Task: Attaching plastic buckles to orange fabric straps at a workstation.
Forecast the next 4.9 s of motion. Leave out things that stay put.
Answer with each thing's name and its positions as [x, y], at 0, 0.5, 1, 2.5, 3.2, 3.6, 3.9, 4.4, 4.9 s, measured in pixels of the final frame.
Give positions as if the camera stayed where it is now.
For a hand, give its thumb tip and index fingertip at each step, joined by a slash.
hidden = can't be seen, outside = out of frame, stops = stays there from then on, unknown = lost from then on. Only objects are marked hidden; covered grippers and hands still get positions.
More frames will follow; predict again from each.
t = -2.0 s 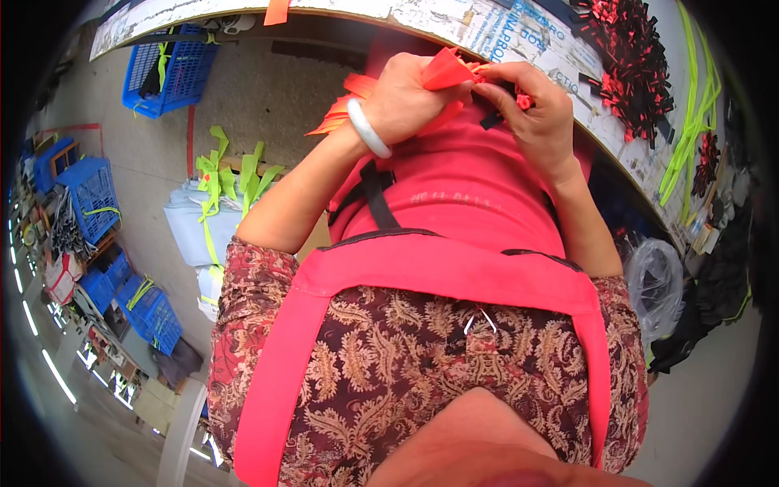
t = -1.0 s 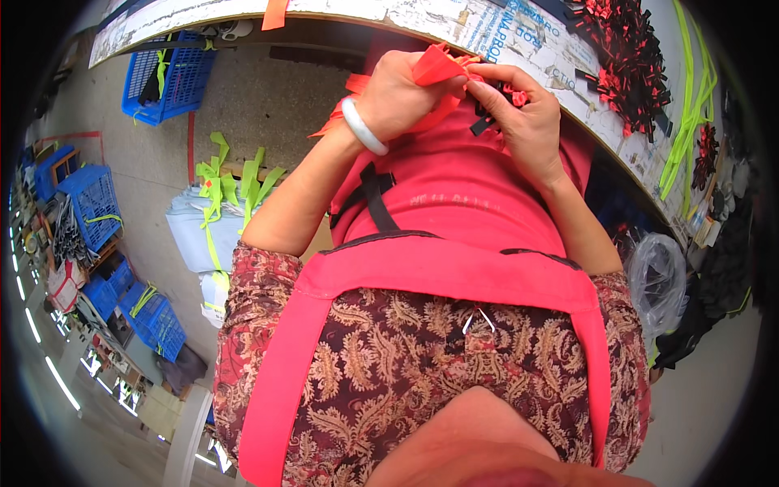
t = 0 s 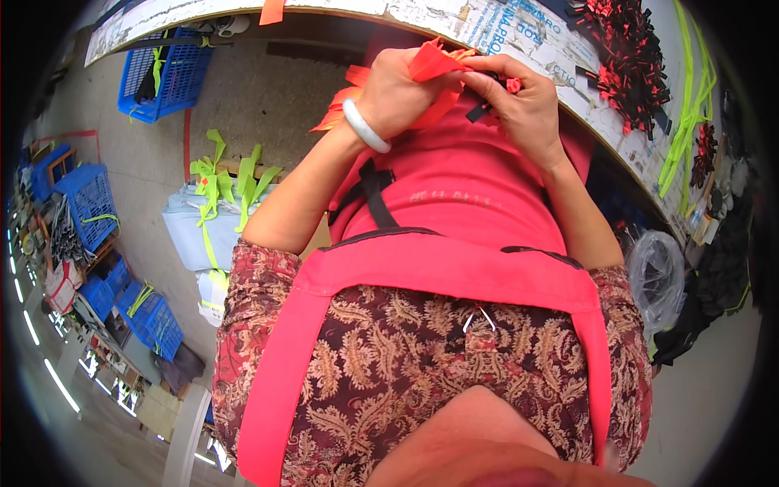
bundle of orange fabric straps: [417, 78] [401, 62] [399, 34] [407, 44] [409, 59] [406, 59] [410, 61] [413, 62] [421, 60]
handful of red and black buckles: [506, 90] [548, 104] [525, 80] [514, 75] [504, 87] [509, 95] [510, 95] [506, 94] [515, 88]
orange fabric strap: [452, 75] [444, 71] [462, 49] [453, 45] [450, 52] [451, 56] [454, 56] [453, 59] [459, 65]
red buckle with black tab: hidden [466, 75] [463, 64] [463, 74] [463, 85] [462, 93] [462, 91] [460, 94] [472, 93]
left hand: [459, 78]/[460, 74] [446, 62]/[450, 52] [446, 42]/[452, 39] [452, 54]/[452, 48] [456, 70]/[461, 58] [451, 74]/[457, 58] [458, 74]/[456, 71] [451, 74]/[455, 71] [464, 80]/[466, 71]
right hand: [473, 77]/[464, 65] [523, 66]/[517, 52] [485, 55]/[475, 48] [462, 60]/[467, 45] [456, 72]/[468, 58] [457, 80]/[468, 62] [460, 78]/[471, 61] [458, 77]/[467, 65] [475, 73]/[477, 70]

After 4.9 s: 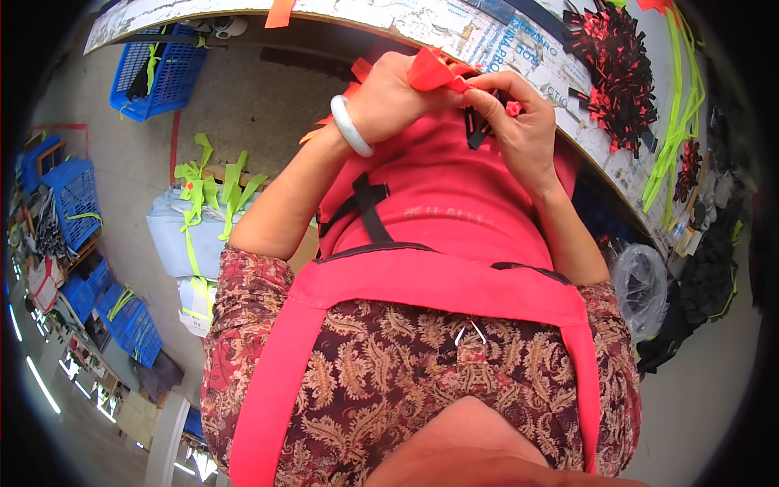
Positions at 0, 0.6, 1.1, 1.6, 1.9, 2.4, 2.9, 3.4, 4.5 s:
bundle of orange fabric straps: [421, 77] [401, 103] [411, 92] [436, 68] [408, 40] [402, 71] [416, 66] stops
handful of red and black buckles: [510, 108] [517, 104] [535, 101] [507, 122] [485, 113] [495, 99] [516, 96] stops
orange fabric strap: [458, 84] [483, 106] [504, 105] [490, 93] [462, 77] [476, 56] [445, 106] [449, 120] [443, 113]
red buckle with black tab: [469, 112] [485, 102] [487, 98] [469, 119] [445, 114] [450, 100] [476, 97] [477, 105] [468, 100]
left hand: [462, 99]/[463, 90] [482, 91]/[494, 97] [489, 83]/[493, 88] [496, 77]/[494, 71] [466, 42]/[469, 36] [441, 88]/[441, 86] [458, 83]/[462, 78] [468, 78]/[468, 80] [469, 79]/[466, 73]
right hand: [473, 92]/[474, 89] [500, 81]/[505, 87] [513, 73]/[512, 80] [473, 108]/[474, 95] [452, 102]/[449, 89] [463, 80]/[462, 86] [479, 80]/[478, 76] stops

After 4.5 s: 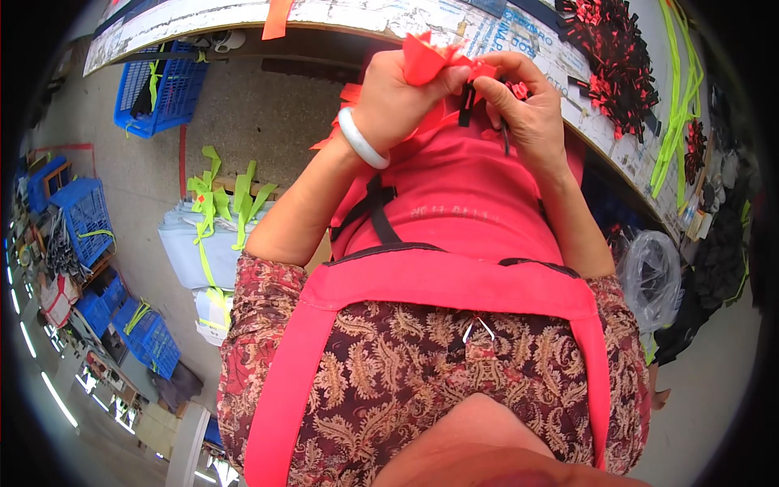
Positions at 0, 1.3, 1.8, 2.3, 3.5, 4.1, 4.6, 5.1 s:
bundle of orange fabric straps: [417, 71] [418, 80] [406, 76] [384, 66] [395, 73] [406, 85] stops
handful of red and black buckles: [515, 94] [512, 106] [513, 98] [499, 111] [508, 98] [500, 111] stops
orange fabric strap: [444, 112] [440, 120] [439, 118] [427, 113] [426, 127] [416, 133] stops
red buckle with black tab: [467, 97] [476, 109] [470, 103] [435, 87] [450, 103] [443, 123] stops
left hand: [467, 76]/[463, 70] [461, 92]/[464, 78] [454, 84]/[458, 72] [433, 63]/[436, 58] [441, 88]/[440, 82] [446, 98]/[445, 97] [446, 95]/[448, 91] [443, 100]/[448, 88]
right hand: [480, 79]/[477, 72] [469, 94]/[473, 80] [472, 90]/[472, 83] [462, 101]/[463, 100] [468, 87]/[463, 86] [454, 102]/[460, 86] stops

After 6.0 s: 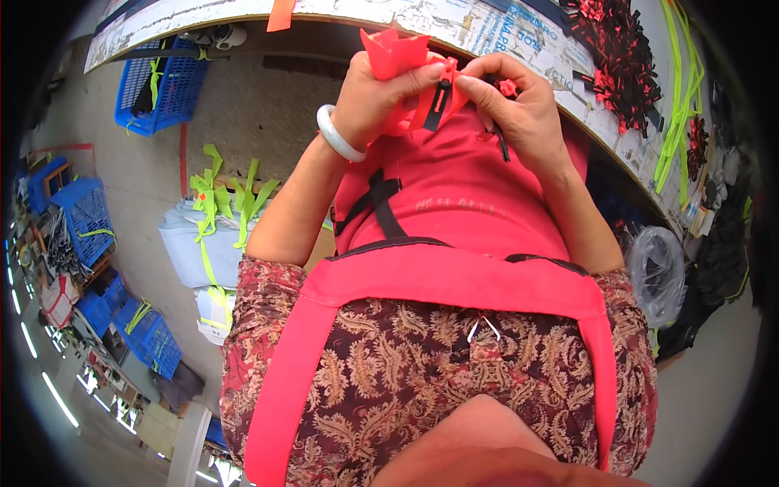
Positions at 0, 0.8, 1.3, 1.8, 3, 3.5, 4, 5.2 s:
bundle of orange fabric straps: [392, 63] [397, 77] [400, 80] [396, 81] [395, 80] [395, 85] [400, 83] [396, 78]
handful of red and black buckles: [505, 91] [504, 93] [500, 105] [495, 109] [494, 110] [489, 112] [490, 105] [495, 103]
orange fabric strap: [428, 107] [426, 113] [426, 117] [424, 120] stops
red buckle with black tab: [439, 97] [450, 102] [451, 112] [449, 115] [450, 117] [446, 123] [448, 120] [450, 114]
left hand: [436, 69]/[439, 62] [446, 91]/[446, 83] [447, 92]/[447, 88] [444, 96]/[444, 88] [439, 95]/[446, 85] [442, 101]/[444, 96] [442, 95]/[446, 90] [445, 90]/[449, 80]
right hand: [465, 80]/[463, 82] [468, 80]/[462, 79] [456, 95]/[460, 81] [448, 98]/[456, 81] [448, 98]/[455, 83] [444, 101]/[451, 86] [448, 96]/[452, 87] [451, 95]/[456, 81]

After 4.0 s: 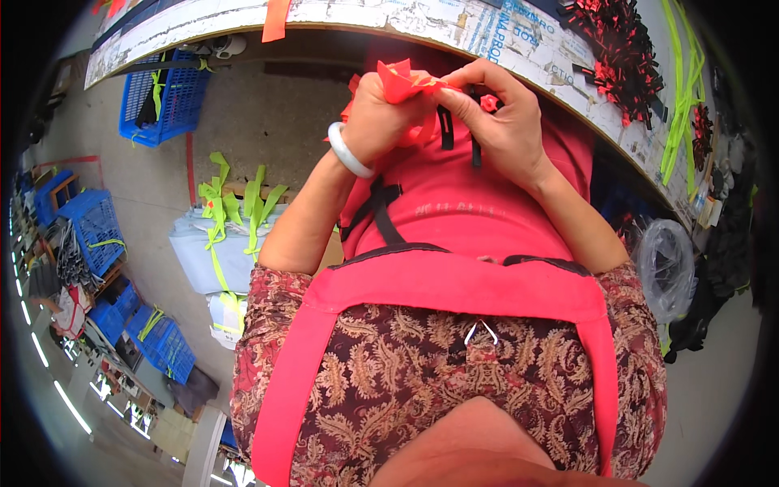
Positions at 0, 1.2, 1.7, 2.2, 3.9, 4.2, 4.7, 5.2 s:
bundle of orange fabric straps: [396, 88] [391, 82] [391, 83] [407, 82] [387, 39] [279, 92] [317, 67] [337, 58]
handful of red and black buckles: [487, 105] [492, 102] [486, 105] [495, 99] [466, 113] outside outside outside
orange fabric strap: [424, 127] [421, 128] [419, 130] [433, 130] [438, 102] outside outside outside
red buckle with black tab: [446, 122] [447, 116] [445, 120] [456, 119] [438, 141] outside outside outside
left hand: [438, 96]/[442, 91] [441, 92]/[445, 81] [437, 100]/[439, 93] [446, 95]/[452, 89] [431, 28]/[434, 26] [299, 57]/[304, 54] [349, 44]/[355, 45] [369, 44]/[368, 36]
right hand: [443, 98]/[447, 88] [447, 96]/[451, 82] [442, 98]/[446, 86] [454, 94]/[458, 87] [441, 111]/[437, 108] outside outside outside

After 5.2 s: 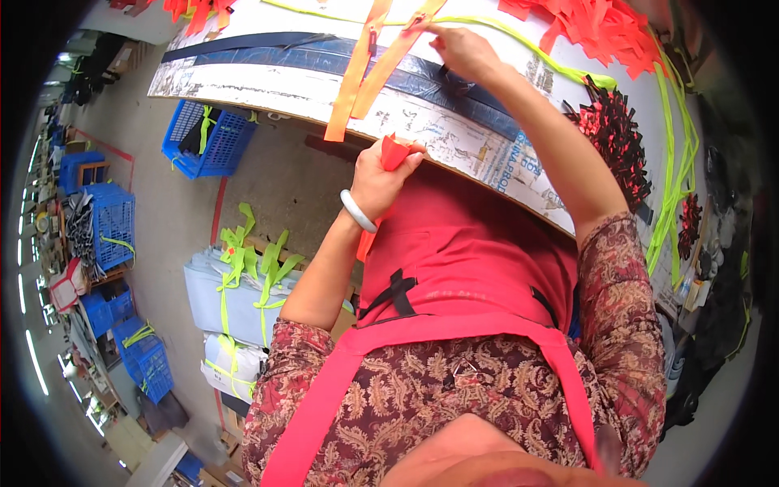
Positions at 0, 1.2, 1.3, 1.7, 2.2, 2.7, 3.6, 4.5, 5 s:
bundle of orange fabric straps: [389, 164] [407, 177] [408, 176] [413, 176] [446, 185] [389, 166] [443, 189] [459, 198] [459, 202]
handful of red and black buckles: [448, 67] [524, 83] [525, 83] [483, 168] [500, 186] [683, 252] [508, 219] [506, 216] [507, 223]
orange fabric strap: [405, 40] [375, 118] stops
red buckle with black tab: [415, 23] [419, 45] [419, 45] hidden hidden hidden hidden hidden hidden
orange fabric strap: hidden hidden hidden hidden [459, 171] [565, 164] [507, 187] [497, 201] [498, 200]
neon yellow strap: [517, 37] [515, 68] [517, 71] [532, 96] [532, 96] [532, 96] hidden hidden hidden
left hand: [417, 159]/[418, 151] [433, 179]/[435, 175] [435, 178]/[437, 174] [443, 183]/[447, 180] [477, 194]/[475, 189] [420, 175]/[423, 158] [475, 202]/[472, 200] [490, 219]/[485, 218] [487, 223]/[486, 215]
right hand: [432, 43]/[418, 28] [515, 80]/[513, 64] [517, 79]/[517, 61] [452, 170]/[451, 152] [468, 179]/[470, 171] [725, 230]/[717, 224] [487, 202]/[487, 201] [496, 174]/[494, 176] [506, 169]/[496, 173]

